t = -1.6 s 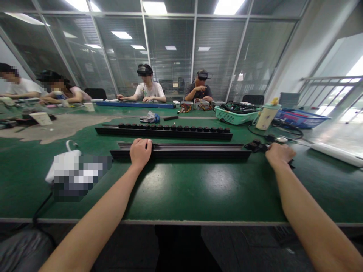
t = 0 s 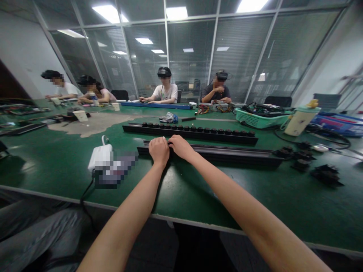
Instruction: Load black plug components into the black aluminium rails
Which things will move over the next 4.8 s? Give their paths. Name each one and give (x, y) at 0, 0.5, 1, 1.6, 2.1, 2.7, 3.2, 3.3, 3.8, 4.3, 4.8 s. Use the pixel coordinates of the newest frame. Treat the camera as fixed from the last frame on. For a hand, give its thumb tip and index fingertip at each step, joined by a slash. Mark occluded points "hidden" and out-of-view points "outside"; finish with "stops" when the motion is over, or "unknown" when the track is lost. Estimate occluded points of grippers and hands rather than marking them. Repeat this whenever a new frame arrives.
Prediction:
black plug component: (171, 144) (170, 145) (172, 145) (175, 145) (178, 145) (181, 146) (184, 146) (185, 146) (188, 146) (190, 146) (192, 146)
right hand: (170, 145)/(168, 146) (171, 145)/(168, 147) (172, 146)/(170, 147) (175, 146)/(172, 147) (177, 146)/(175, 147) (180, 147)/(178, 147) (184, 147)/(181, 147) (185, 147)/(182, 147) (188, 147)/(184, 147) (189, 147)/(186, 147) (191, 147)/(188, 147)

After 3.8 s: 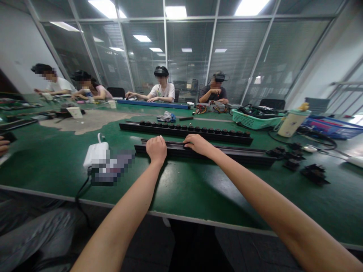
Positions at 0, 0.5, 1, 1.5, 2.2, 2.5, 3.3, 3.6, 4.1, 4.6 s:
black plug component: (185, 145) (188, 145) (189, 145) (192, 145) (195, 145) (196, 146) (198, 146) (199, 146) (203, 146) (204, 146)
right hand: (185, 145)/(182, 145) (187, 146)/(184, 145) (188, 146)/(185, 145) (192, 146)/(189, 146) (195, 146)/(192, 146) (196, 146)/(192, 146) (198, 146)/(194, 146) (199, 147)/(195, 147) (203, 147)/(199, 147) (204, 147)/(200, 147)

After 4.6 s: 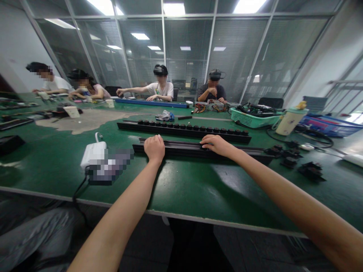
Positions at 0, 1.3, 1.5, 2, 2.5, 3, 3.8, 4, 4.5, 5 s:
black plug component: (202, 145) (207, 145) (207, 146) (210, 146) (213, 146) (216, 146) (220, 147) (221, 147) stops
right hand: (202, 146)/(198, 146) (207, 146)/(203, 146) (207, 146)/(203, 146) (211, 147)/(207, 147) (214, 147)/(210, 147) (217, 147)/(213, 147) (222, 148)/(217, 147) (222, 147)/(218, 148) stops

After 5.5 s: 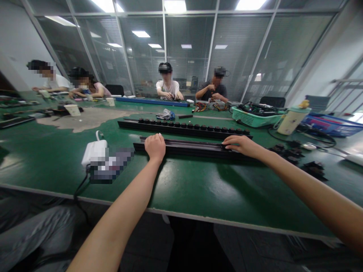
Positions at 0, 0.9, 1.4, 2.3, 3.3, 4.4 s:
black plug component: (225, 146) (227, 146) (236, 146) (239, 147) (247, 146) (251, 146)
right hand: (226, 147)/(221, 147) (228, 147)/(223, 147) (237, 148)/(232, 147) (241, 148)/(237, 147) (250, 148)/(244, 146) (252, 147)/(248, 146)

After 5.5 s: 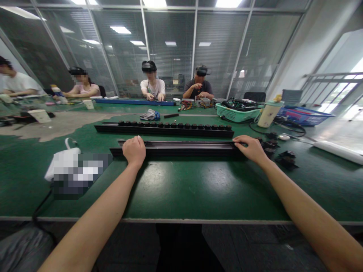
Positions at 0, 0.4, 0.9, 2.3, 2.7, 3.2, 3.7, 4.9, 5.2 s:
black plug component: (235, 143) (237, 143) (239, 143) (248, 142) (248, 142) (250, 142) (253, 142) (297, 171) (297, 171)
right hand: (236, 143)/(233, 144) (237, 143)/(235, 144) (239, 143)/(237, 144) (246, 144)/(242, 142) (246, 143)/(243, 142) (248, 143)/(244, 142) (251, 143)/(247, 142) (262, 138)/(259, 141) (220, 146)/(214, 139)

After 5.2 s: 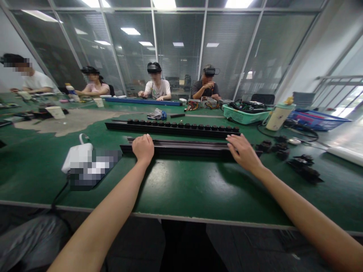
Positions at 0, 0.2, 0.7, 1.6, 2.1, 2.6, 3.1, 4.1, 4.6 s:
right hand: (229, 146)/(223, 139) (214, 159)/(207, 148) (214, 158)/(208, 147) (200, 155)/(195, 144) (151, 144)/(144, 142) (152, 142)/(149, 145) (153, 143)/(149, 145) (155, 144)/(150, 145) (157, 145)/(152, 144)

